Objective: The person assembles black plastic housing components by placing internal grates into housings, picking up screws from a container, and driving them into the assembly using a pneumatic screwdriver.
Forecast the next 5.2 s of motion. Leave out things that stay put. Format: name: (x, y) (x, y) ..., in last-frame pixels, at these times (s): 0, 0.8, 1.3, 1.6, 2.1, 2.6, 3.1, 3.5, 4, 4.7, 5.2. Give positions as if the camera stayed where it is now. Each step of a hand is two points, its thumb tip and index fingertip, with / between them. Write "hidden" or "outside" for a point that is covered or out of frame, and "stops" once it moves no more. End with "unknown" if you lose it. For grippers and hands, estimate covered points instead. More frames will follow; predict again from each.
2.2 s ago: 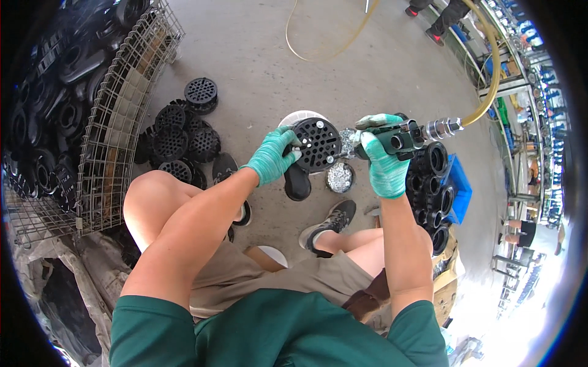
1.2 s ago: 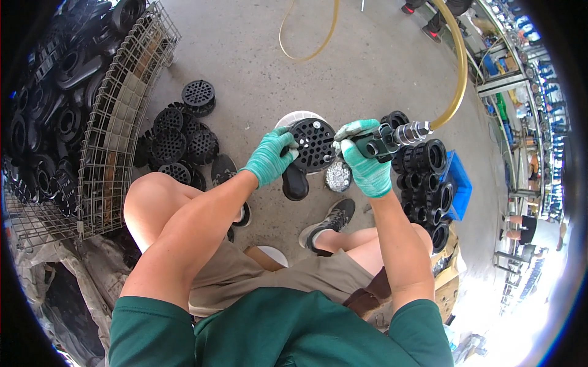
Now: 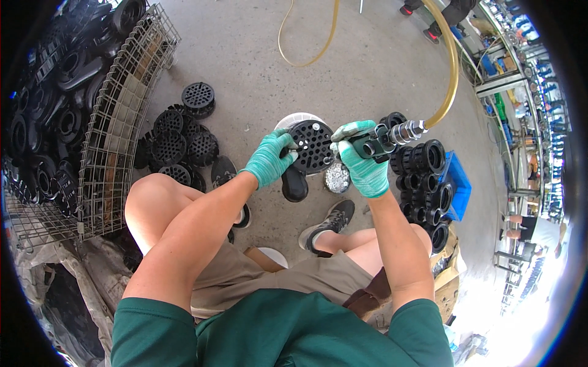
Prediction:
pneumatic screwdriver: (370, 144) (365, 132) (331, 133) (329, 135) (329, 134) (326, 133) (326, 133) (326, 133) (367, 123) (403, 111) (389, 107)
left hand: (292, 154)/(292, 146) (298, 166)/(296, 142) (298, 167)/(298, 142) (298, 169)/(299, 143) (299, 169)/(299, 143) (301, 166)/(298, 145) (300, 168)/(297, 146) (300, 168)/(297, 148) (295, 155)/(295, 145) (289, 153)/(291, 144) (296, 151)/(296, 138)
right hand: (339, 146)/(346, 132) (325, 131)/(334, 112) (299, 136)/(306, 120) (297, 137)/(303, 124) (297, 137)/(303, 124) (296, 138)/(302, 124) (296, 138)/(300, 124) (295, 138)/(299, 122) (326, 122)/(337, 101) (379, 104)/(386, 88) (364, 100)/(370, 90)

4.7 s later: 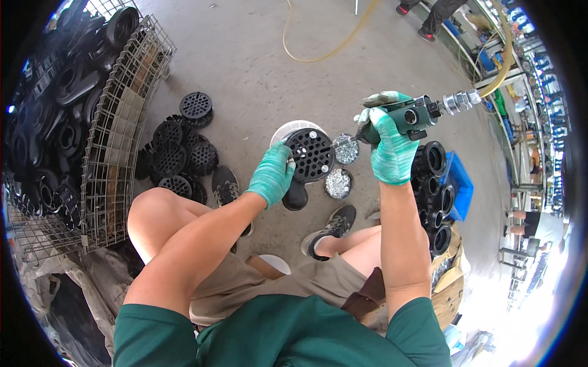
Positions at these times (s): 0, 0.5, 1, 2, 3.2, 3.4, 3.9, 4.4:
pneumatic screwdriver: (400, 119) (386, 114) (408, 132) (362, 128) (321, 146) (321, 146) (326, 137) (406, 132)
black housing with bolted grate: (307, 161) (309, 160) (302, 162) (306, 162) (296, 169) (297, 169) (300, 166) (301, 159)
left hand: (288, 162)/(290, 153) (295, 159)/(295, 147) (287, 169)/(286, 156) (293, 169)/(288, 155) (303, 171)/(294, 149) (303, 171)/(295, 149) (298, 168)/(294, 152) (285, 160)/(284, 152)
right hand: (375, 113)/(382, 95) (360, 109)/(367, 98) (387, 125)/(394, 115) (328, 125)/(338, 108) (293, 152)/(294, 137) (293, 152)/(294, 138) (296, 144)/(300, 125) (375, 128)/(386, 110)

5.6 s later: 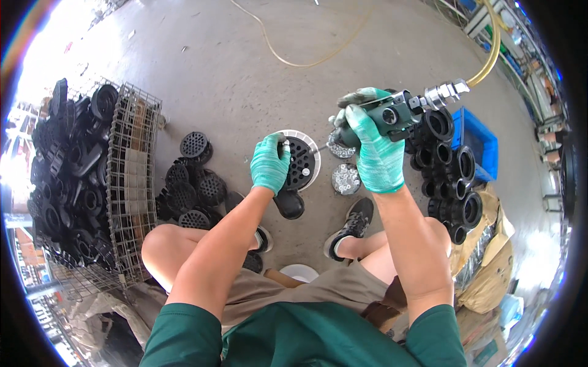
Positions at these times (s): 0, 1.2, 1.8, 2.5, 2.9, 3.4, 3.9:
pneumatic screwdriver: (384, 118) (300, 106) (299, 107) (346, 98) (360, 100) (364, 109) (378, 112)
left hand: (285, 146)/(281, 137) (295, 151)/(291, 135) (295, 152)/(292, 136) (290, 147)/(286, 141) (288, 146)/(284, 140) (303, 175)/(305, 165) (303, 177)/(305, 168)
right hand: (349, 110)/(357, 94) (277, 121)/(275, 108) (276, 120)/(275, 109) (311, 107)/(312, 92) (323, 108)/(325, 93) (328, 118)/(331, 99) (344, 116)/(348, 100)

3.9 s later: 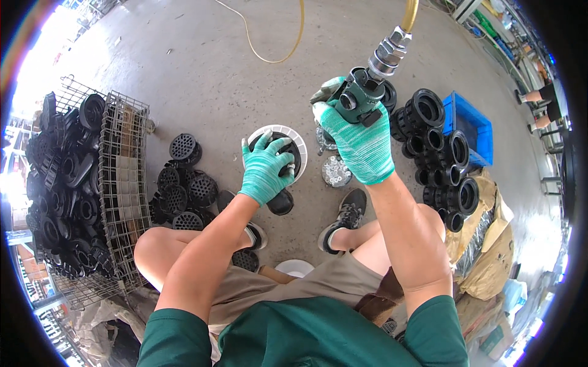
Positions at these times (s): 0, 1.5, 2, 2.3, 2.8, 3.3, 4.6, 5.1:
pneumatic screwdriver: (356, 99) (308, 192) stops
black housing with bolted grate: (279, 165) (280, 165) (287, 180) (302, 173) (377, 97) (391, 92) (385, 89) (385, 89)
left hand: (290, 172)/(292, 162) (290, 177)/(285, 135) (281, 179)/(255, 131) (295, 181)/(283, 122) (304, 180)/(298, 155) (305, 188)/(299, 162) (244, 134)/(241, 118) (188, 261)/(186, 255)
right hand: (320, 106)/(324, 89) (308, 181)/(312, 175) (292, 201)/(287, 185) (300, 193)/(293, 180) (377, 106)/(382, 100) (383, 97)/(391, 93) (355, 197)/(357, 185) (375, 174)/(374, 168)

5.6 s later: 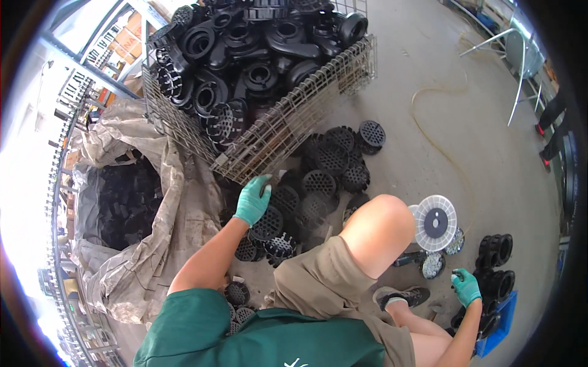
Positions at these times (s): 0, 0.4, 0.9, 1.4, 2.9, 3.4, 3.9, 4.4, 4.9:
round black perforated grate: (226, 123) (226, 119) (218, 91) (470, 247) (471, 256) (475, 251) (477, 267) (477, 280) (479, 265)
black plastic housing with spout: hidden hidden hidden hidden (204, 41) (184, 70) (230, 79) (242, 92) (429, 116)
left hand: (267, 186)/(268, 176) (243, 128)/(230, 119) (208, 76)/(220, 74) (487, 210)/(479, 218) (207, 47)/(200, 56) (195, 63)/(206, 76) (235, 74)/(235, 87) (236, 79)/(241, 90) (400, 98)/(387, 104)
right hand: (454, 277)/(454, 272) (454, 270)/(455, 265) (459, 256)/(461, 248) (481, 268)/(486, 216) (471, 265)/(485, 253) (475, 263)/(483, 257) (473, 280)/(483, 276) (473, 291)/(482, 287) (478, 278)/(489, 272)

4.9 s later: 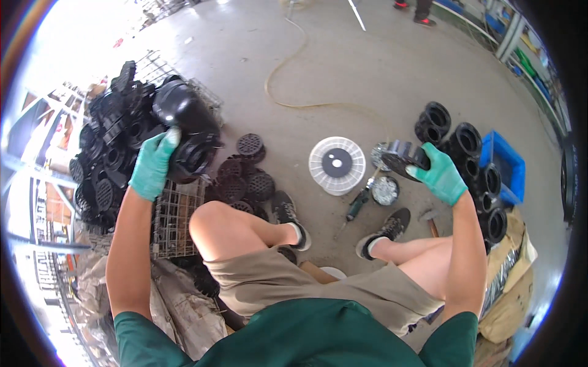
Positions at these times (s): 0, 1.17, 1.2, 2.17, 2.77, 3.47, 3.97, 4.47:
round black perforated grate: (405, 160) (421, 178) (422, 178) (354, 153) (345, 161) (357, 158) stops
black plastic housing with spout: (187, 130) (350, 178) (350, 179) (357, 170) (345, 175) (366, 180) stops
left hand: (183, 131)/(193, 136) (344, 183)/(347, 178) (344, 182)/(347, 177) (329, 138)/(344, 143) (334, 157)/(335, 155) (328, 167)/(314, 128) (275, 175)/(265, 122) (299, 167)/(286, 120)
right hand: (414, 170)/(425, 154) (422, 192)/(430, 181) (422, 191)/(430, 180) (371, 131)/(362, 144) (351, 141)/(357, 140) (419, 98)/(423, 78) (434, 339)/(441, 330) (380, 306)/(384, 306)

